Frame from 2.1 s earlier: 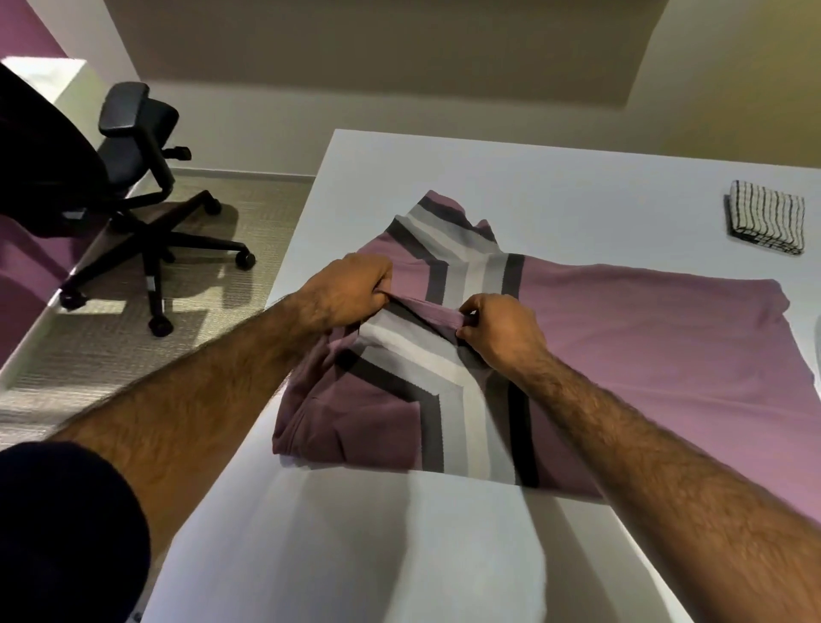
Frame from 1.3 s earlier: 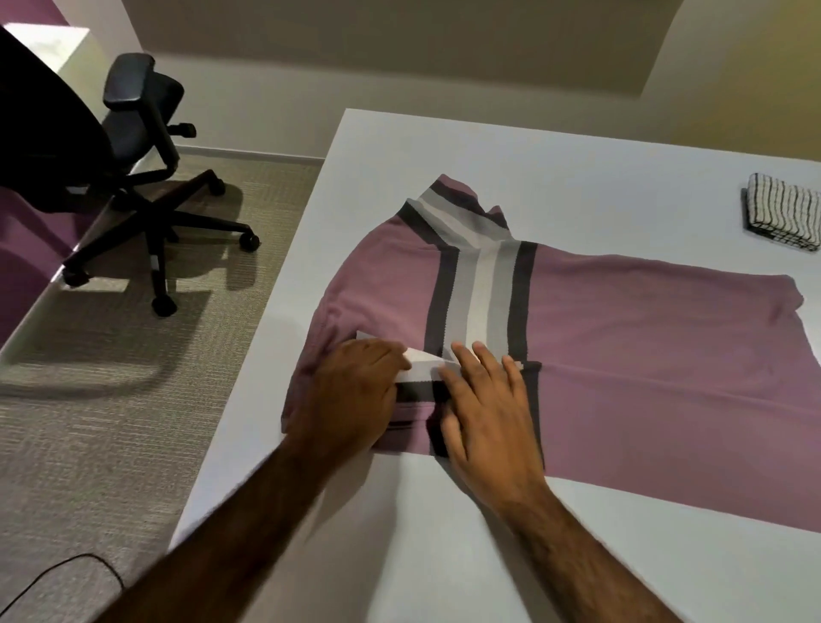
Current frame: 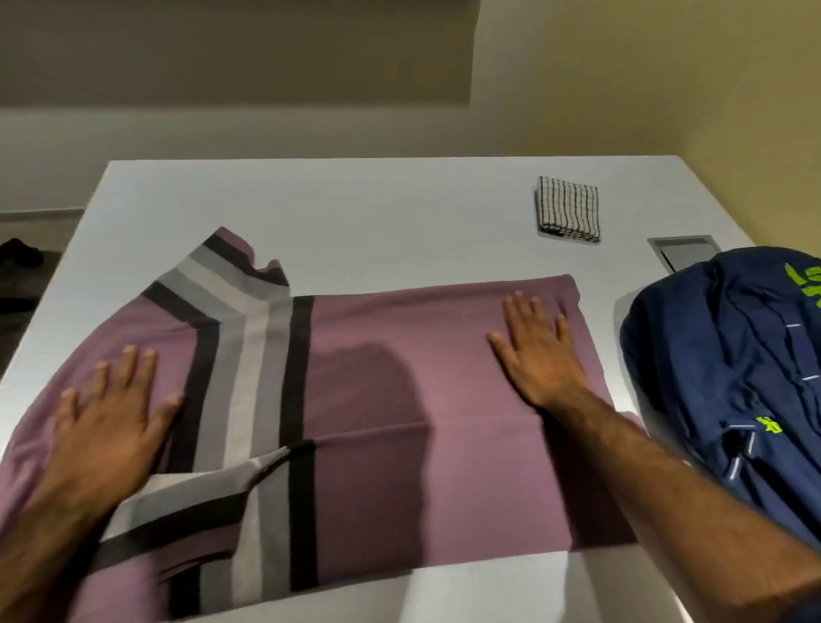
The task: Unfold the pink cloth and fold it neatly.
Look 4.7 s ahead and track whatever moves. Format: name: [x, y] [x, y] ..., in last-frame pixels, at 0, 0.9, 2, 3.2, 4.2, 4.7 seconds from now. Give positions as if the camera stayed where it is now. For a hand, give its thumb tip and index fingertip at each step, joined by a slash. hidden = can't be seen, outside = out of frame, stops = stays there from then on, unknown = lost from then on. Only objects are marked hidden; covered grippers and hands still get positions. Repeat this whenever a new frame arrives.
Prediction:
pink shirt with gray stripes: [340, 430] [356, 429] [371, 467] [365, 466] [328, 479] [352, 470]
left hand: [171, 398]/[149, 358] [218, 260]/[221, 253] [164, 442]/[184, 405] [155, 424]/[130, 372] outside/[28, 538] [94, 427]/[86, 401]
right hand: [505, 329]/[524, 298] [550, 300]/[548, 293] [505, 424]/[497, 383] [249, 540]/[204, 495] [194, 499]/[201, 494] [210, 409]/[220, 380]

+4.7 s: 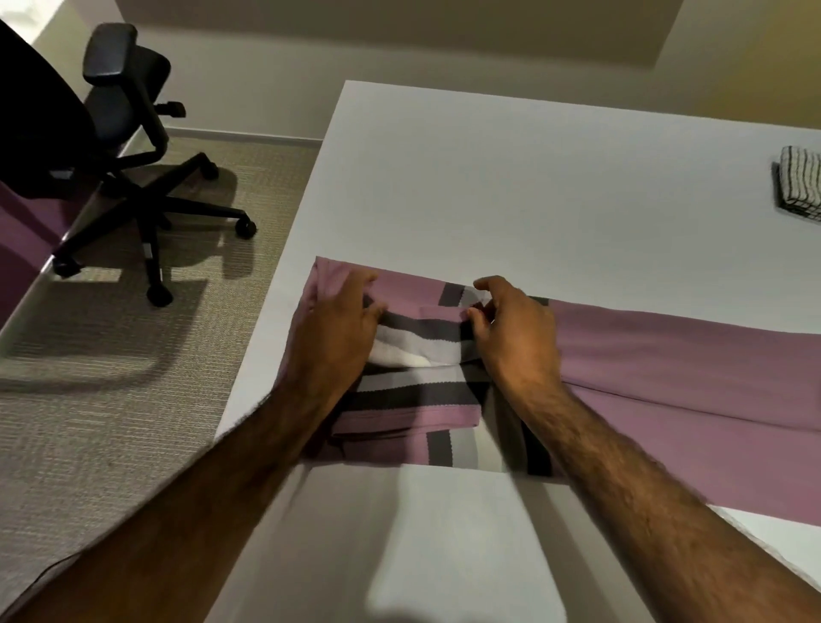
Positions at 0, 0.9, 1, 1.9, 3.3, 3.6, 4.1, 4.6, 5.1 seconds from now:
pink shirt with gray stripes: [584, 392] [566, 390] [566, 390] [566, 390] [474, 398] [416, 363] [431, 365] stops
left hand: [383, 297]/[371, 276] [388, 325]/[373, 279] [392, 325]/[376, 278] outside/[810, 370] [316, 320]/[304, 265] [246, 314]/[228, 265] [322, 347]/[310, 310] [324, 372]/[294, 371] [301, 379]/[278, 338]
right hand: [471, 306]/[478, 283] [499, 329]/[525, 288] [541, 334]/[567, 294] outside [421, 302]/[421, 301] [321, 266]/[308, 283] [347, 306]/[371, 264] [351, 312]/[321, 284] [338, 289]/[336, 255]

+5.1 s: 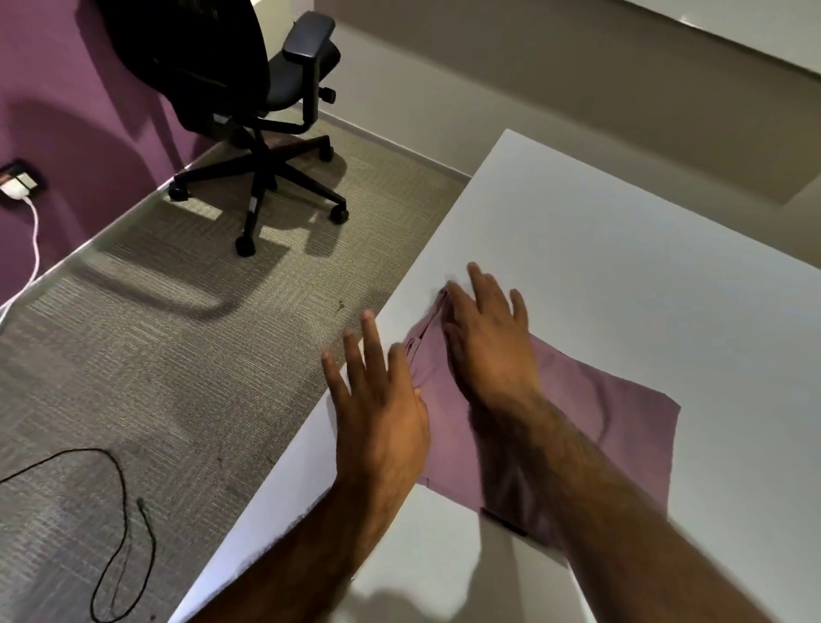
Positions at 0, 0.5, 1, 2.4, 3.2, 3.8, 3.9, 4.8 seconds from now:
pink shirt with gray stripes: [526, 417] [526, 417] [526, 417] [552, 418] [540, 419] stops
left hand: [411, 392]/[405, 346] [488, 402]/[468, 348] [532, 414]/[516, 354] [490, 462]/[502, 381] [541, 390]/[517, 337] [563, 388]/[547, 336] [555, 389]/[540, 337] [544, 399]/[539, 349]
right hand: [467, 321]/[474, 289] [606, 424]/[637, 399] [658, 450]/[699, 443] [505, 388]/[517, 379] [506, 389]/[533, 341] [563, 394]/[589, 361] [562, 381]/[583, 347] [569, 416]/[593, 383]

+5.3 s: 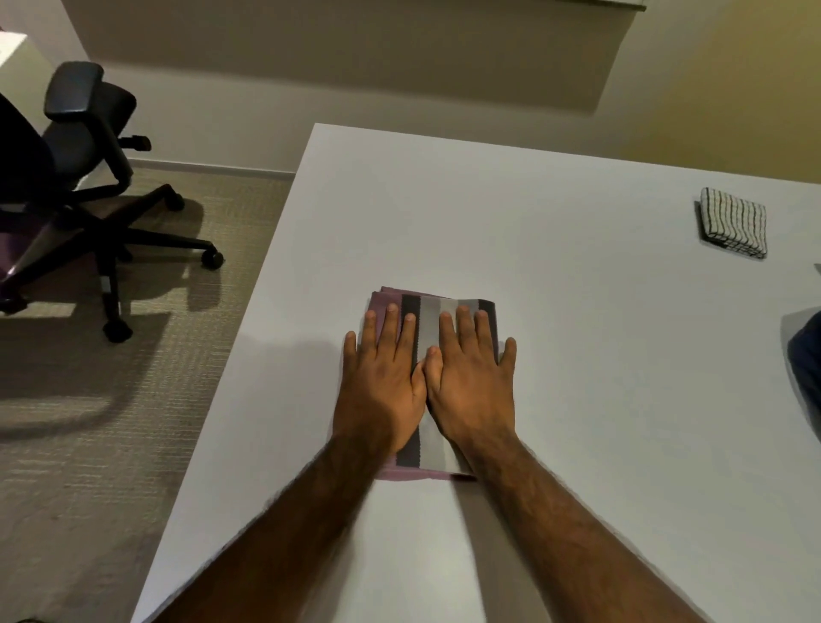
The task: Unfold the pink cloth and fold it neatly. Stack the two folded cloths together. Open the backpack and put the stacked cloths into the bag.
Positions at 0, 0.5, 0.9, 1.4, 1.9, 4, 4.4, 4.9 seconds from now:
small checked cloth: [734, 221] [734, 221] [734, 221] [727, 222] [712, 209] hidden hidden [449, 343]
left hand: [421, 364]/[401, 318] [553, 306]/[528, 254] [721, 245]/[693, 210] [741, 245]/[726, 222] [716, 208]/[681, 200] outside outside outside
right hand: [432, 347]/[447, 311] [569, 322]/[591, 287] [737, 248]/[761, 225] [755, 217]/[755, 221] [724, 199]/[733, 197] outside outside outside

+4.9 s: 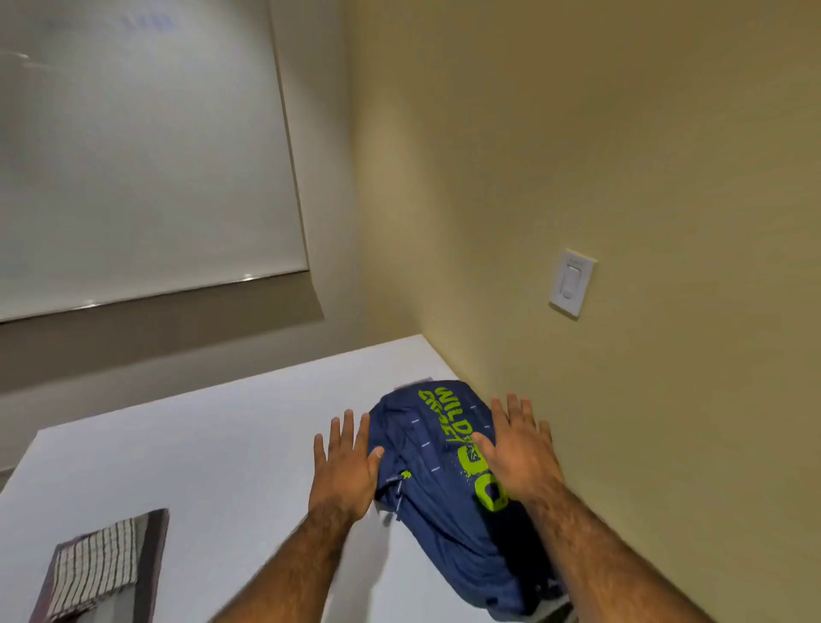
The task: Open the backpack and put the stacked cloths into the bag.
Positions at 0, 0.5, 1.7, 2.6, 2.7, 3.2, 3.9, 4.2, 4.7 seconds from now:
navy backpack with green lettering: [462, 482] [462, 482] [462, 482] [450, 461] [450, 462] [445, 457] [453, 456] [462, 455] [461, 456]
left hand: [376, 446]/[361, 418] [385, 487]/[373, 456] [387, 440]/[377, 423] [377, 466]/[378, 433] [381, 464]/[380, 432] [389, 459]/[382, 429] [442, 522]/[449, 519] [436, 534]/[442, 531] [425, 518]/[423, 507]
right hand: [479, 432]/[502, 399] [480, 468]/[495, 431] [434, 469]/[428, 451] [392, 472]/[390, 466] [397, 477]/[397, 471] [446, 538]/[443, 535] [462, 524]/[469, 523] [468, 524]/[474, 522] [532, 505]/[540, 507]

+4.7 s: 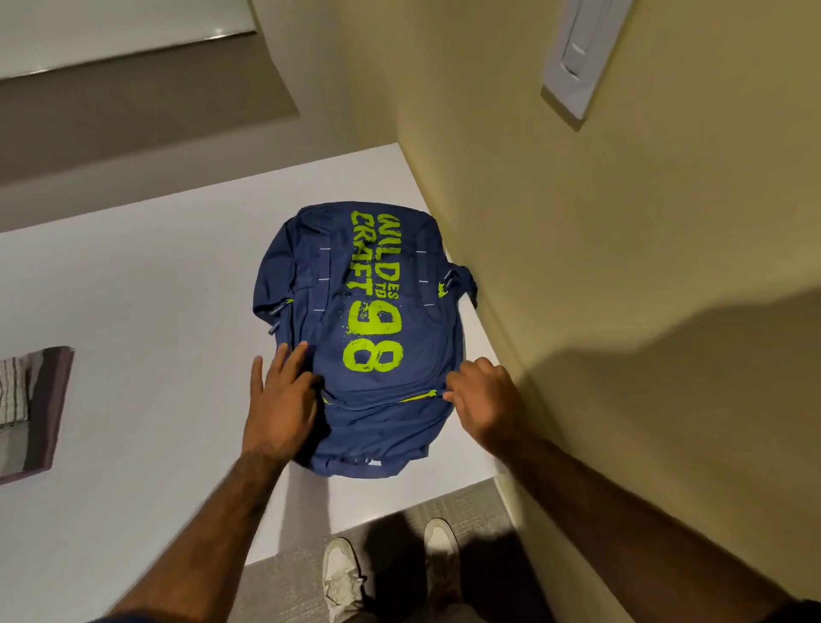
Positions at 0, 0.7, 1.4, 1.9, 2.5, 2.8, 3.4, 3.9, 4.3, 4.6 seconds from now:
left hand: [314, 392]/[319, 377] [429, 395]/[418, 352] [424, 397]/[414, 358] [352, 413]/[334, 374] [300, 463]/[309, 423] [305, 405]/[313, 400] [307, 417]/[316, 401] [310, 327]/[311, 336] [290, 200]/[284, 206] [310, 234]/[298, 248]
right hand: [450, 393]/[459, 398] [473, 383]/[475, 380] [465, 269]/[462, 257] [464, 377]/[440, 324] [466, 400]/[476, 346] [465, 469]/[469, 421] [450, 384]/[443, 359] [458, 375]/[441, 332] [433, 248]/[438, 250] [427, 231]/[435, 228]

